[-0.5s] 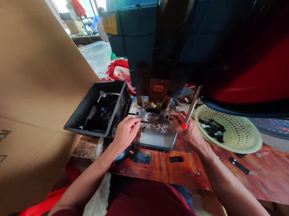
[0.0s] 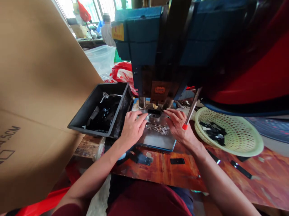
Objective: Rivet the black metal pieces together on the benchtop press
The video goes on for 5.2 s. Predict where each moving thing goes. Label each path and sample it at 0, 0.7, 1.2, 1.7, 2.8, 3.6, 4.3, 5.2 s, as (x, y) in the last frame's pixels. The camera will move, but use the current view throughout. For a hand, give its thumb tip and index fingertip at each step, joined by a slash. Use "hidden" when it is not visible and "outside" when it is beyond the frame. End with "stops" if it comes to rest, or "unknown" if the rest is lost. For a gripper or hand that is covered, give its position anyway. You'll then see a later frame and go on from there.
left hand: (145, 121)/(148, 115) (151, 117)/(151, 112) (139, 140)/(140, 133) (136, 144)/(140, 140) (137, 125)/(140, 121) (136, 126)/(136, 124) (137, 125)/(137, 124) (143, 126)/(143, 121)
right hand: (166, 119)/(163, 112) (157, 118)/(155, 111) (178, 131)/(174, 127) (169, 140)/(167, 136) (159, 121)/(157, 121) (156, 113)/(153, 113) (156, 114)/(152, 113) (153, 118)/(152, 121)

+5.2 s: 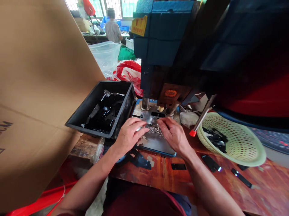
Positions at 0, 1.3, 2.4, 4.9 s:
black metal piece: (158, 114) (158, 114) (159, 114) (214, 127)
left hand: (147, 128)/(148, 124) (148, 128)/(147, 125) (154, 114)/(156, 112) (163, 194)/(166, 183)
right hand: (159, 121)/(156, 124) (150, 128)/(151, 131) (168, 126)/(165, 128) (215, 130)/(218, 130)

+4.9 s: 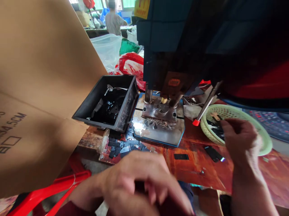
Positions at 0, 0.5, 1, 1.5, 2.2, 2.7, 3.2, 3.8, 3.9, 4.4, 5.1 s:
black metal strip: hidden hidden hidden hidden hidden hidden (136, 147) (147, 144) (150, 142) (156, 142) (222, 150)
left hand: (165, 174)/(168, 165) (155, 126)/(152, 126) (148, 119)/(147, 121) (147, 125)/(149, 123) (117, 142)/(119, 141) (122, 149)/(123, 144) (127, 144)/(128, 144) (141, 140)/(140, 149) (145, 139)/(144, 147) (155, 137)/(151, 146) (138, 147)/(138, 150)
right hand: (219, 120)/(221, 120) (166, 127)/(164, 127) (163, 125)/(163, 127) (166, 107)/(165, 109) (162, 105)/(163, 108) (160, 129)/(161, 130) (137, 153)/(139, 152) (154, 139)/(155, 147) (158, 140)/(159, 148) (162, 141)/(163, 150) (154, 156)/(154, 157)

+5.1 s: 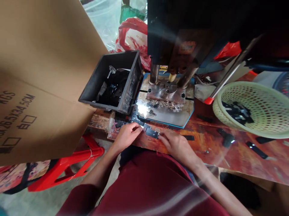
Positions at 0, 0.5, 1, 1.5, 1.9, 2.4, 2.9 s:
flat black rectangular plate: (188, 137) (188, 137) (188, 137) (183, 142) (171, 130) (168, 127) (171, 130)
left hand: (143, 128)/(143, 131) (150, 134)/(153, 130) (147, 133)/(148, 130) (165, 135)/(165, 136) (168, 129)/(165, 134) (166, 123)/(164, 130) (168, 126)/(164, 136)
right hand: (159, 136)/(159, 137) (202, 125)/(200, 116) (200, 138)/(198, 134) (186, 140)/(187, 142) (185, 125)/(177, 130) (175, 130)/(172, 130) (184, 127)/(175, 126)

